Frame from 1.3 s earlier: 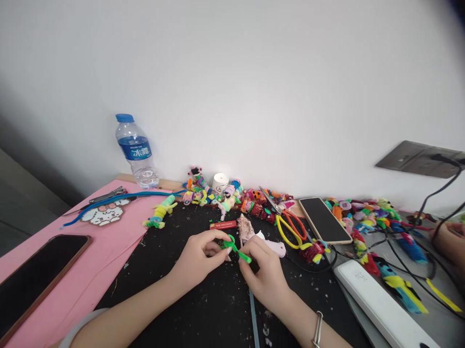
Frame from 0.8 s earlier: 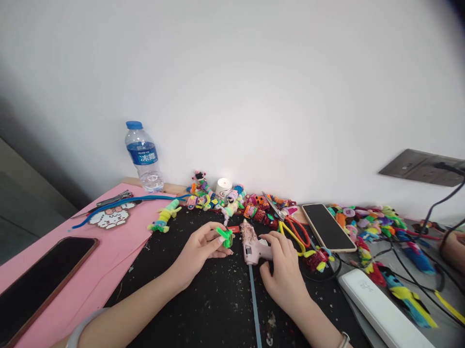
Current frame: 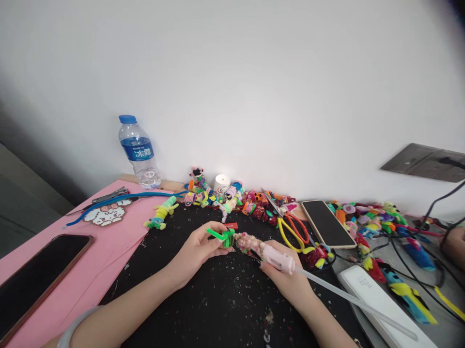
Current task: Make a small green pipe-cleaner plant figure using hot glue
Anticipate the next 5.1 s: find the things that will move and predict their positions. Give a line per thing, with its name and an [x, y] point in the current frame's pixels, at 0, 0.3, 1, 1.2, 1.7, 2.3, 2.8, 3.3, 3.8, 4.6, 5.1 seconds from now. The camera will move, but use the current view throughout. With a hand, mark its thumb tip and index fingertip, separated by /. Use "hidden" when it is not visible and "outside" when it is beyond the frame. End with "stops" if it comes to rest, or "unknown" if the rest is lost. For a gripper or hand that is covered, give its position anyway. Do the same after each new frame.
green pipe-cleaner plant figure: [227, 238] [227, 238] [227, 238] [226, 238] [227, 239] [227, 237] [226, 236] [226, 234] [234, 251] [237, 253] [239, 255]
pink hot glue gun: [267, 252] [266, 252] [266, 251] [266, 251] [265, 252] [267, 250] [267, 248] [265, 244] [251, 244] stops
left hand: [224, 237]/[226, 231] [225, 239]/[227, 233] [225, 238]/[226, 233] [226, 237]/[227, 233] [226, 239]/[228, 234] [224, 237]/[226, 233] [223, 235]/[225, 231] [222, 235]/[225, 230] [231, 251]/[239, 249] [234, 251]/[238, 247] [236, 251]/[239, 248]
right hand: [261, 261]/[262, 261] [259, 261]/[260, 262] [261, 259]/[264, 263] [259, 260]/[266, 264] [258, 261]/[263, 265] [259, 259]/[264, 262] [261, 257]/[268, 261] [263, 253]/[262, 250] [260, 267]/[254, 239] [259, 261]/[251, 261] [260, 255]/[261, 265]

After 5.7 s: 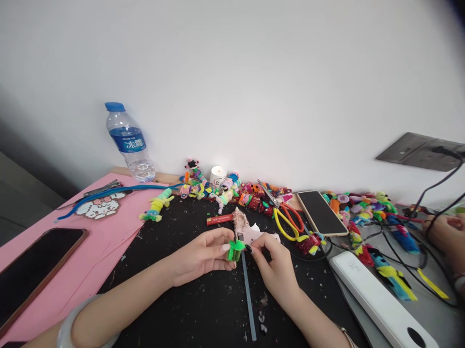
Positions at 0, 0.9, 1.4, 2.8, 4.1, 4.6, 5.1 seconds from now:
left hand: [232, 246]/[234, 240] [232, 249]/[233, 237] [233, 249]/[234, 237] [236, 255]/[235, 240] [233, 248]/[237, 244] stops

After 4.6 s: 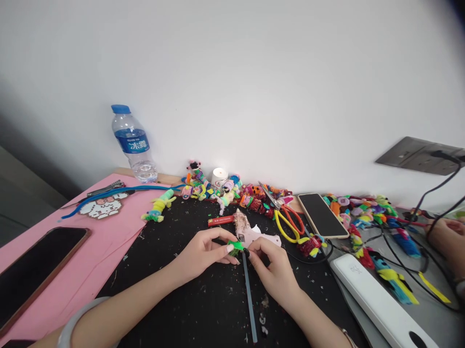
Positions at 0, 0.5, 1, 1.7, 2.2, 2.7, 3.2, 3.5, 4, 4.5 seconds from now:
green pipe-cleaner plant figure: [236, 247] [235, 248] [237, 251] [235, 250] [229, 237] [225, 228] [221, 222] [223, 227] stops
pink hot glue gun: [249, 234] [249, 234] [249, 234] [249, 234] [246, 236] [247, 237] [263, 238] [261, 242] stops
left hand: [234, 248]/[236, 243] [234, 248]/[234, 243] [236, 252]/[238, 248] [233, 252]/[239, 253] [228, 236]/[228, 232] [223, 229]/[223, 224] [218, 223]/[216, 217] [220, 227]/[220, 220] stops
right hand: [250, 251]/[250, 260] [249, 252]/[249, 260] [246, 255]/[245, 259] [244, 264]/[245, 274] [262, 244]/[255, 235] [262, 247]/[254, 229] [259, 246]/[257, 237] [255, 252]/[253, 247] [253, 251]/[256, 253] [254, 250]/[260, 254]

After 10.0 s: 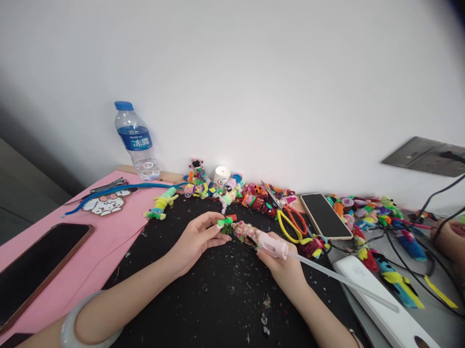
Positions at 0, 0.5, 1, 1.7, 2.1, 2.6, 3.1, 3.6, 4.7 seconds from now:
green pipe-cleaner plant figure: [226, 225] [226, 225] [226, 225] [225, 223] [240, 246] [240, 243] [239, 243] [240, 246] [242, 250]
pink hot glue gun: [262, 240] [262, 240] [261, 240] [249, 238] stops
left hand: [222, 225]/[224, 219] [224, 225]/[225, 219] [223, 224]/[224, 219] [222, 223]/[223, 218] [233, 243]/[240, 242] [235, 241]/[237, 238] [240, 252]/[239, 238] stops
right hand: [258, 248]/[265, 254] [256, 248]/[263, 253] [256, 249]/[262, 252] [266, 251]/[257, 228] [248, 258]/[248, 260] [255, 251]/[253, 259] stops

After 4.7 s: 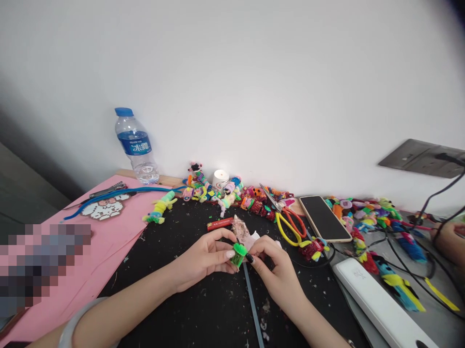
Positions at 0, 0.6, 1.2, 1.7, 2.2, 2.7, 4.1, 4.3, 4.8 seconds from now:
green pipe-cleaner plant figure: [239, 253] [238, 252] [240, 251] [239, 253] [238, 253] [238, 252] [226, 228] stops
pink hot glue gun: [248, 239] [248, 239] [248, 239] [248, 239] [248, 239] [248, 239] [246, 243] [253, 240] [261, 248]
left hand: [235, 254]/[236, 243] [238, 263]/[235, 243] [237, 258]/[238, 240] [236, 260]/[240, 244] [236, 259]/[238, 245] [236, 254]/[237, 247] [222, 229]/[222, 222] [222, 227]/[220, 220] [223, 231]/[223, 224]
right hand: [251, 254]/[250, 262] [251, 254]/[250, 263] [253, 256]/[249, 259] [252, 255]/[250, 263] [251, 257]/[249, 264] [250, 258]/[248, 264] [263, 256]/[252, 234] [262, 251]/[257, 233] [256, 257]/[255, 252]

